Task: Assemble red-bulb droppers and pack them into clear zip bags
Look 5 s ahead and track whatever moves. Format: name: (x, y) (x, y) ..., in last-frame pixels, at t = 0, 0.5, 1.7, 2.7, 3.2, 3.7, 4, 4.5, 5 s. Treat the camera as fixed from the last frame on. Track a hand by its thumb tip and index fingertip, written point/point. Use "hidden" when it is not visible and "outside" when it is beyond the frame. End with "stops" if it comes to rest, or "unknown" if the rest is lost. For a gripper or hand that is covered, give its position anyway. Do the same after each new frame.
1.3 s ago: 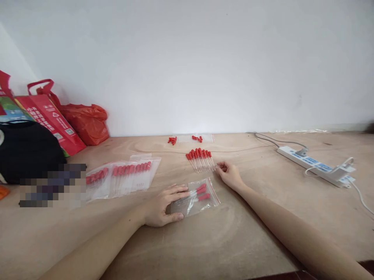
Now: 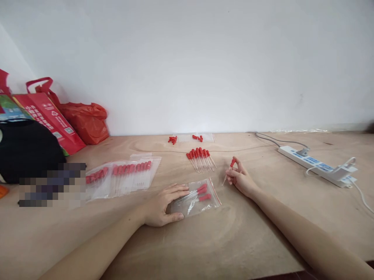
red-bulb dropper: (229, 171) (227, 173) (196, 192) (195, 191) (195, 191) (195, 191) (195, 191) hidden hidden
red-bulb dropper: hidden hidden (210, 159) (210, 159) (228, 163) (224, 173) (207, 181) (199, 187) (196, 189)
left hand: (183, 219)/(191, 193) (183, 218)/(192, 194) (183, 217)/(189, 188) (182, 218)/(193, 199) (182, 218)/(193, 198) (182, 218)/(195, 202) (183, 217)/(195, 198) (183, 217)/(194, 195) (183, 217)/(195, 199)
right hand: (227, 171)/(232, 158) (225, 170)/(232, 166) (205, 184)/(207, 182) (213, 158)/(213, 156) (225, 162)/(234, 149) (222, 169)/(227, 166) (214, 175)/(216, 174) (206, 184)/(208, 183) (205, 185)/(203, 182)

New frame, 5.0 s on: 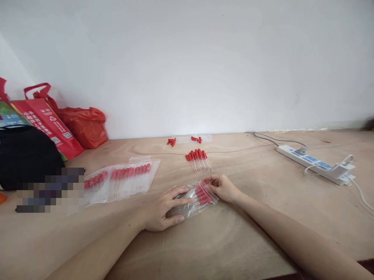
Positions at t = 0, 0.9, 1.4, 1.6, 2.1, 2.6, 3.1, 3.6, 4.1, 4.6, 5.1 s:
clear zip bag: (194, 200) (194, 198) (193, 198) (193, 199) (190, 200) (154, 191) (117, 183) stops
clear zip bag: hidden hidden hidden hidden hidden hidden hidden (146, 159) (186, 197) (186, 198) (191, 196)
left hand: (182, 219)/(194, 201) (183, 217)/(195, 203) (183, 217)/(194, 200) (187, 204)/(190, 186) (193, 191)/(187, 187) unknown
right hand: (205, 186)/(203, 184) (209, 184)/(212, 194) (208, 192)/(210, 197) (208, 193)/(206, 194) (213, 189)/(209, 186) (212, 189)/(210, 185) (212, 190)/(209, 186) (212, 190)/(210, 186) (210, 184)/(210, 186) (207, 211)/(202, 203) (211, 208)/(202, 207)

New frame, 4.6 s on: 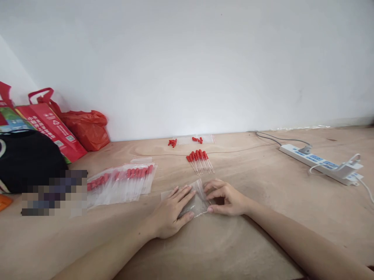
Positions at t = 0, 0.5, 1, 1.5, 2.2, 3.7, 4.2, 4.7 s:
clear zip bag: (187, 200) (192, 198) (199, 200) stops
red-bulb dropper: hidden hidden (209, 162) (207, 161) (228, 178) (199, 204) stops
red-bulb dropper: hidden hidden hidden hidden hidden (208, 162) (207, 161) (210, 153)
left hand: (194, 214)/(198, 192) (188, 210)/(191, 187) (189, 216)/(194, 196) (188, 217)/(194, 197) (186, 215)/(192, 193) (185, 223)/(190, 196) (185, 224)/(191, 198) (185, 224)/(191, 199)
right hand: (209, 213)/(203, 204) (213, 210)/(204, 210) (212, 162)/(214, 165) (205, 160)/(209, 162) (224, 177)/(238, 162) (213, 192)/(213, 196) (201, 159)/(205, 161) (208, 155)/(211, 160)

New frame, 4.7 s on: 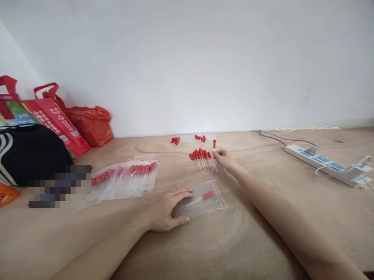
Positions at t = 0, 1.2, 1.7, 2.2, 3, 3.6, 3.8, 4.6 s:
red-bulb dropper: (214, 151) (206, 194) (202, 199) stops
red-bulb dropper: hidden hidden (211, 161) (207, 158) (232, 177) (210, 186) (202, 193) (201, 194)
right hand: (211, 153)/(214, 158) (214, 189)/(216, 186) (216, 180)/(217, 185) (200, 154)/(204, 156) (233, 167)/(240, 161) (216, 184)/(218, 183) (214, 189)/(212, 189) (206, 157)/(209, 159)

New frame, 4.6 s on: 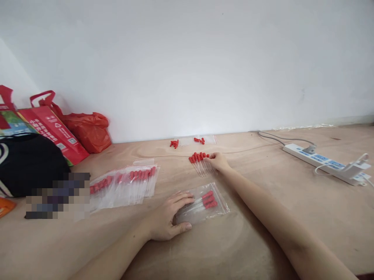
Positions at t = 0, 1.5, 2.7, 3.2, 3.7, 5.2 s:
red-bulb dropper: (210, 161) (229, 177) (203, 201) (203, 202) (203, 202) hidden
red-bulb dropper: hidden (212, 164) (212, 164) (211, 163) (218, 160) (201, 198)
left hand: (191, 228)/(196, 201) (191, 227)/(197, 195) (191, 227)/(196, 197) (190, 229)/(191, 211) (190, 228)/(196, 198) (191, 226)/(197, 196)
right hand: (206, 160)/(209, 161) (231, 169)/(232, 171) (215, 188)/(214, 189) (210, 163)/(212, 163) (215, 160)/(220, 151) (209, 190)/(207, 194)

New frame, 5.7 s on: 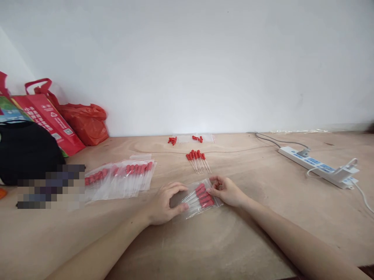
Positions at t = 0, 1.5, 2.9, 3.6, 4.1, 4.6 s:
clear zip bag: (198, 199) (154, 174) stops
clear zip bag: hidden hidden (186, 199) (189, 195) (194, 198) (194, 198)
right hand: (206, 190)/(208, 181) (209, 188)/(206, 186) (210, 219)/(201, 206) (213, 225)/(198, 207) (211, 167)/(211, 166) (208, 158)/(209, 153)

